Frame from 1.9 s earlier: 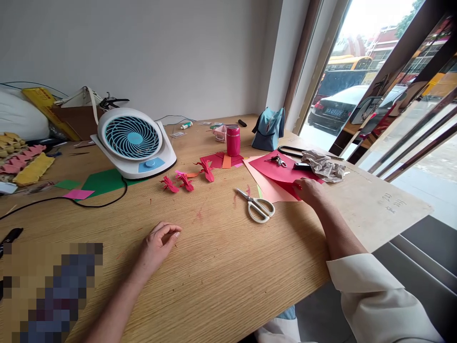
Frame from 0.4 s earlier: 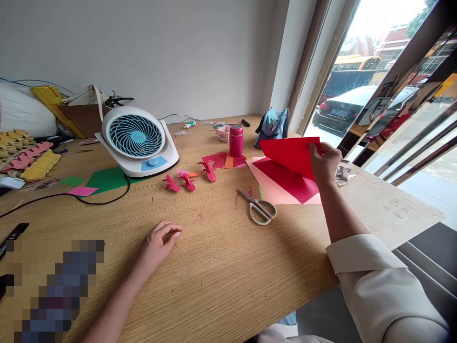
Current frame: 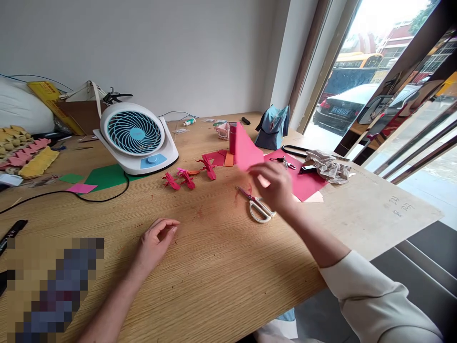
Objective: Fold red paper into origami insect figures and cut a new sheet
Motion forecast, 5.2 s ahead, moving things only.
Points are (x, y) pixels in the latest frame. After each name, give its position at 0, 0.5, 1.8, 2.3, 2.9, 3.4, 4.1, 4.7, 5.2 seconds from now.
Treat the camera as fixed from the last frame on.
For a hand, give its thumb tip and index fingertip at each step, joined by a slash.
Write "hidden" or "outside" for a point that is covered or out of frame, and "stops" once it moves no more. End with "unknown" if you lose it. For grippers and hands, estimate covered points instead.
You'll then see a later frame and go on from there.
red paper sheet: (245, 160) (204, 237) (190, 247) (184, 245) (198, 236) (201, 237) stops
left hand: (176, 228)/(178, 227) (180, 227)/(173, 217) (162, 233)/(145, 213) (164, 232)/(170, 224) (170, 234)/(184, 226) (164, 242)/(184, 234) (177, 234)/(183, 235) (172, 230)/(174, 231) (171, 230)/(169, 224)
right hand: (254, 176)/(249, 175) (197, 295)/(203, 297) (228, 245)/(219, 245) (217, 248)/(215, 250) (223, 215)/(227, 220) (224, 212)/(229, 214) (225, 211)/(229, 213) (225, 213)/(230, 211) (225, 212)/(233, 213)

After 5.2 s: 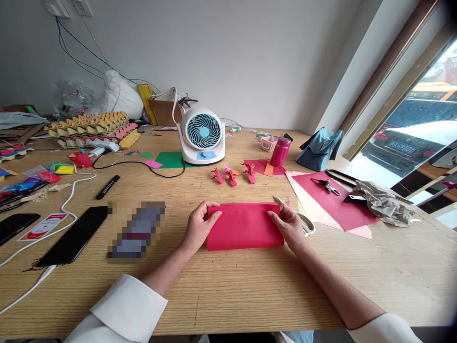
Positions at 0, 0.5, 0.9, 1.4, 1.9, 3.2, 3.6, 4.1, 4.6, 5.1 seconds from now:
left hand: (221, 212)/(218, 207) (222, 211)/(219, 204) (224, 212)/(221, 206) (225, 213)/(222, 214) (223, 212)/(221, 216) (222, 213)/(218, 219) (224, 216)/(219, 221) (224, 216)/(219, 222) (220, 213)/(217, 218) (220, 211)/(217, 216)
right hand: (269, 212)/(273, 215) (272, 209)/(270, 206) (270, 210)/(269, 211) (271, 210)/(270, 212) (270, 210)/(271, 216) (270, 215)/(268, 216) (268, 216)/(268, 218) (271, 212)/(268, 213) (280, 205)/(268, 205) (270, 213)/(268, 217)

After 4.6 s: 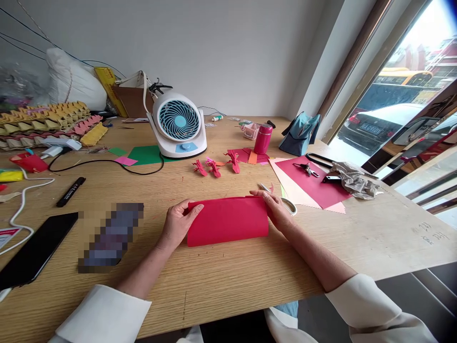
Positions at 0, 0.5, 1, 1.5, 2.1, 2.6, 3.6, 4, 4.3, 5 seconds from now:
red paper sheet: (227, 221) (226, 221) (223, 223) (219, 227) (219, 228) (216, 235) stops
left hand: (203, 206)/(201, 213) (202, 205)/(200, 210) (201, 205)/(198, 209) (198, 205)/(197, 210) (200, 206)/(196, 209) (202, 209)/(198, 213) (232, 241)/(232, 224) (233, 250)/(233, 224) (234, 251)/(233, 224) (240, 254)/(233, 223)
right hand: (262, 192)/(252, 194) (253, 201)/(252, 205) (250, 203)/(256, 211) (247, 208)/(259, 217) (247, 210)/(255, 218) (247, 223)/(246, 221) (249, 231)/(238, 230) (249, 234)/(241, 232) (250, 234)/(242, 232) (247, 235)/(238, 229)

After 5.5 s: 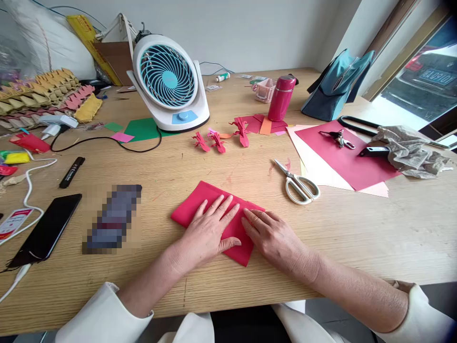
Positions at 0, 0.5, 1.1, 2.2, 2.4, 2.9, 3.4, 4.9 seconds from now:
left hand: (242, 243)/(239, 208) (242, 243)/(238, 207) (242, 243)/(237, 206) (246, 241)/(239, 207) (248, 234)/(239, 204) (237, 227)/(238, 201) (238, 221)/(236, 197) (242, 233)/(238, 206)
right hand: (250, 231)/(242, 220) (250, 240)/(242, 222) (247, 240)/(240, 223) (247, 237)/(240, 223) (247, 236)/(240, 225) (246, 233)/(239, 216) (246, 227)/(236, 211) (248, 229)/(240, 211)

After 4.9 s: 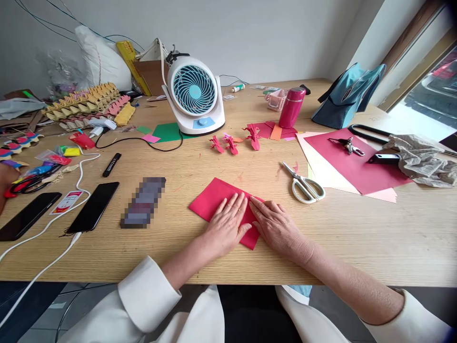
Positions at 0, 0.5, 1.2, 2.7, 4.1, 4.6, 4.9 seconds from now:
red paper sheet: (228, 211) (226, 210) (232, 209) (234, 201) (209, 183) (254, 201) (247, 220)
left hand: (249, 224)/(247, 200) (260, 280)/(260, 227) (214, 227)/(213, 198) (237, 220)/(247, 212) (187, 182)/(177, 198) (233, 208)/(232, 216) (233, 192)/(241, 191)
right hand: (255, 220)/(248, 204) (260, 220)/(250, 205) (262, 218)/(249, 203) (250, 230)/(245, 224) (288, 193)/(288, 173) (264, 199)/(261, 201) (258, 211)/(250, 209)

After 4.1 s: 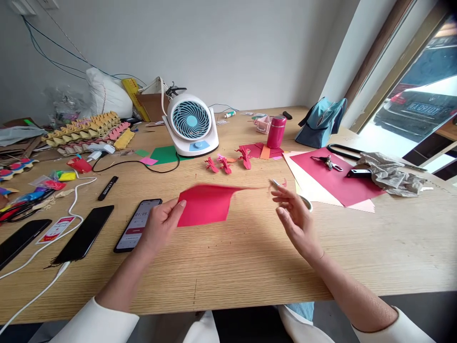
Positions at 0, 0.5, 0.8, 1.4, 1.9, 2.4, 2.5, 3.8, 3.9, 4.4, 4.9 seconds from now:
red paper sheet: (206, 203) (248, 218) (242, 237) (225, 202) (230, 219) (238, 225) (241, 221) (205, 185) (202, 185) stops
white-handled scissors: (291, 195) (291, 195) (291, 195) (288, 195) (281, 195) (271, 203) (271, 204) (259, 222) (257, 224) stops
left hand: (185, 203)/(175, 219) (229, 226)/(228, 235) (228, 210)/(235, 209) (219, 217)/(226, 193) (224, 223)/(247, 214) (224, 223)/(248, 213) (220, 218)/(238, 203) (188, 190)/(198, 183) (185, 189)/(195, 182) stops
right hand: (277, 209)/(276, 191) (256, 216)/(254, 218) (251, 227)/(245, 226) (288, 200)/(291, 198) (277, 200)/(280, 206) (258, 215)/(266, 212) (258, 214)/(267, 212) (256, 222)/(252, 231) (255, 226)/(251, 235) (251, 230)/(251, 238) (250, 230)/(252, 238)

